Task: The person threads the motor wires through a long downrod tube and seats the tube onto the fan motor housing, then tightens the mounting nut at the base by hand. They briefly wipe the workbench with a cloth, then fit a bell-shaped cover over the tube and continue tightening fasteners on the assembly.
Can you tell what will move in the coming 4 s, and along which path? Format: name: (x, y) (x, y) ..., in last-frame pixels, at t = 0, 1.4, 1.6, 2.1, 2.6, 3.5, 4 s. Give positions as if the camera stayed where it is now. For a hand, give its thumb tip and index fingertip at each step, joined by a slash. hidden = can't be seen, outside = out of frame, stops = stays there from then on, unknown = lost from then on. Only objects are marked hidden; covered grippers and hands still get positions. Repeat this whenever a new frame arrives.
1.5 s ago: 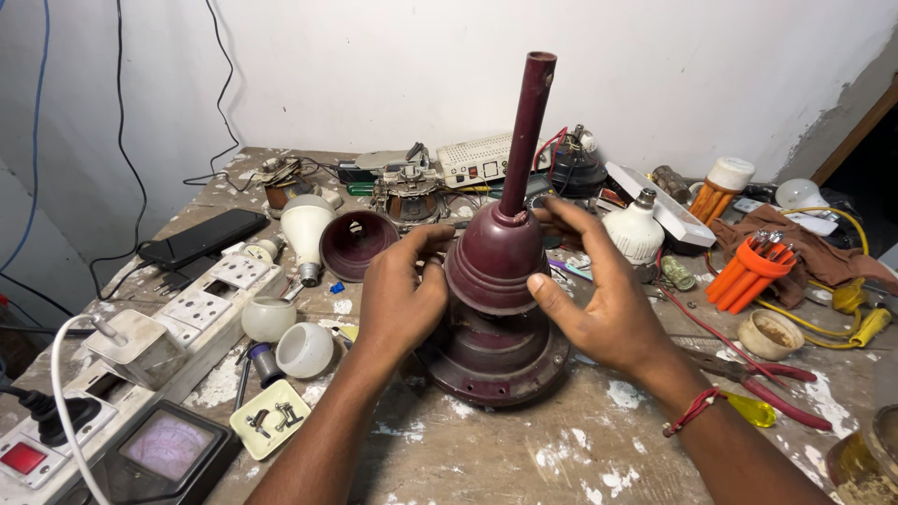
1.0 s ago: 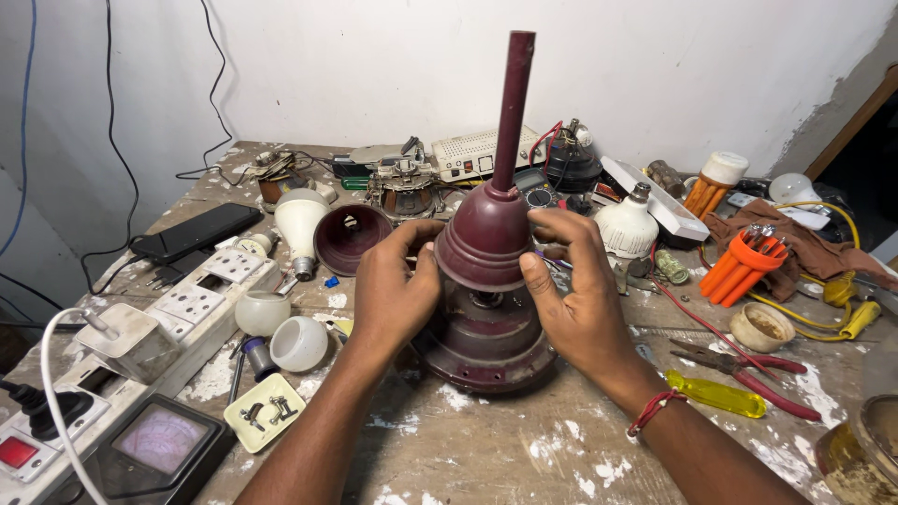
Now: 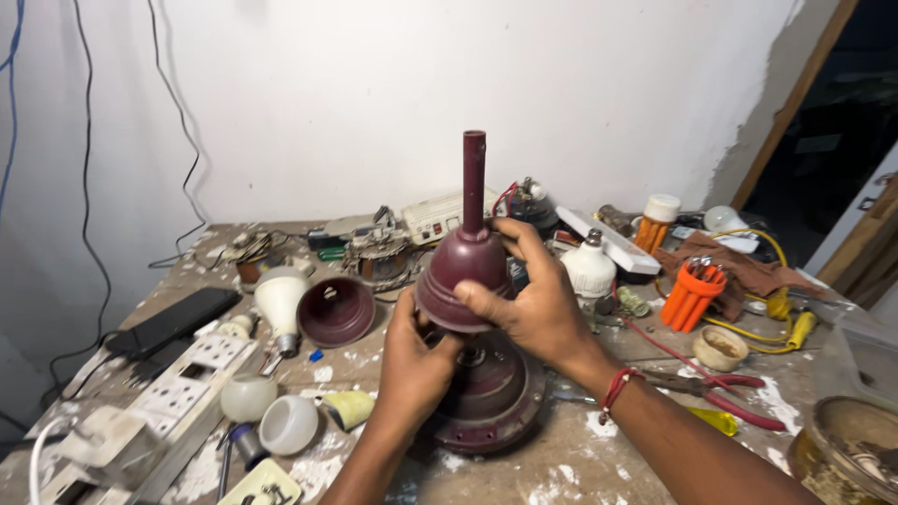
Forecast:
maroon bell-shaped cover: (464, 278) (448, 212) (459, 202) (466, 198) (562, 91) (555, 330) (521, 286)
maroon fan motor with downrod: (477, 386) (463, 372) (469, 379) (475, 377) (474, 379) (467, 379) (466, 378)
left hand: (470, 329)/(446, 283) (453, 328)/(448, 309) (459, 331)/(454, 311) (468, 330)/(462, 313) (469, 334)/(466, 316) (459, 331)/(452, 312) (456, 333)/(448, 314)
right hand: (457, 291)/(485, 220) (461, 202)/(465, 155) (462, 209)/(484, 143) (470, 204)/(491, 139) (594, 80)/(591, 44) (557, 340)/(574, 294) (522, 295)/(544, 245)

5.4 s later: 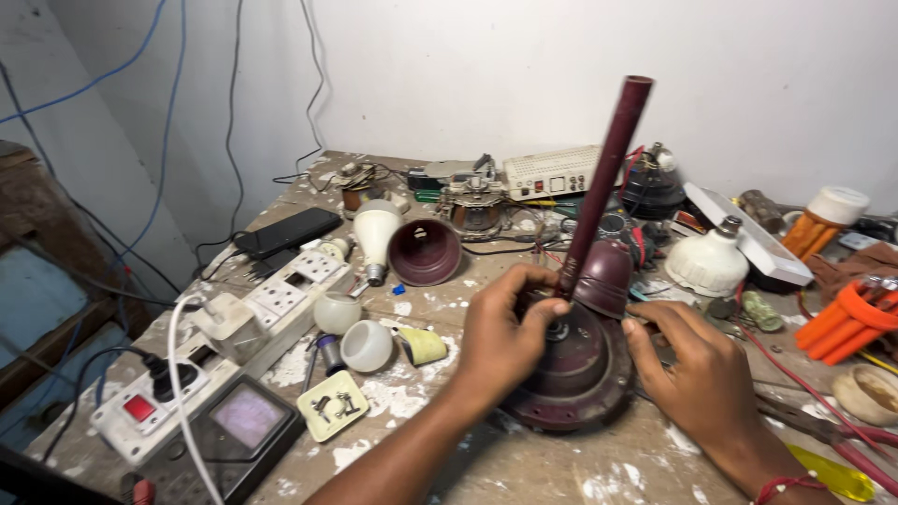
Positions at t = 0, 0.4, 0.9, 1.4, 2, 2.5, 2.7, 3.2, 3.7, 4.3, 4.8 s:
maroon fan motor with downrod: (561, 358) (557, 356) (555, 365) (539, 358) (537, 355) (539, 357) (533, 352) (530, 359) (540, 353) stops
white rectangular LED lamp: (751, 236) (751, 236) (751, 236) (751, 236) (727, 214) (754, 199) (774, 206) (782, 236) stops
orange screwdriver set holder: (850, 323) (850, 323) (850, 323) (850, 323) (850, 323) (850, 323) (850, 323) (850, 323) (870, 321) outside outside
left hand: (563, 301)/(556, 282) (569, 308)/(549, 297) (555, 305)/(541, 288) (550, 304)/(535, 278) (543, 302)/(518, 275) (541, 309)/(514, 281) (539, 310)/(492, 282) (543, 318)/(533, 300) (628, 343)/(639, 331) (787, 378)/(765, 338) (746, 326)/(712, 304)
right hand: (629, 327)/(637, 307) (625, 327)/(620, 307) (783, 307)/(778, 295) (746, 339)/(761, 340) (758, 260)/(767, 240) (775, 220)/(800, 195) (803, 236)/(826, 199) (836, 261)/(843, 244) (839, 318)/(846, 266) outside outside

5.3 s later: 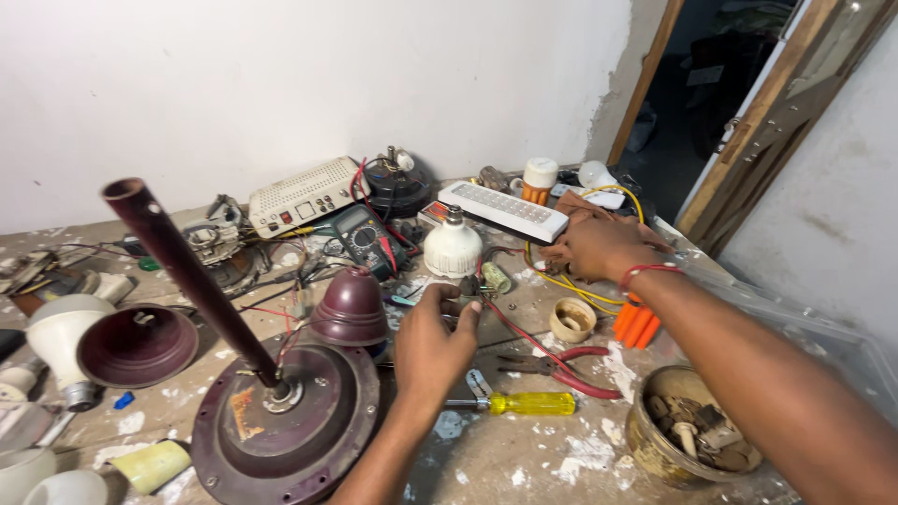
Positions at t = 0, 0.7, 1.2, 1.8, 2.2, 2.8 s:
plug with red and black wire: (470, 288) (431, 277) (421, 257) (432, 266) (430, 266) (455, 259)
left hand: (475, 305)/(453, 295) (452, 277)/(411, 237) (417, 279)/(414, 252) (430, 284)/(420, 262) (420, 275)/(425, 264) (439, 287)/(436, 243)
right hand: (560, 266)/(557, 244) (529, 221)/(545, 229) (459, 256)/(469, 266) (487, 238)/(458, 247) (462, 281)/(456, 250) (476, 273)/(475, 258)

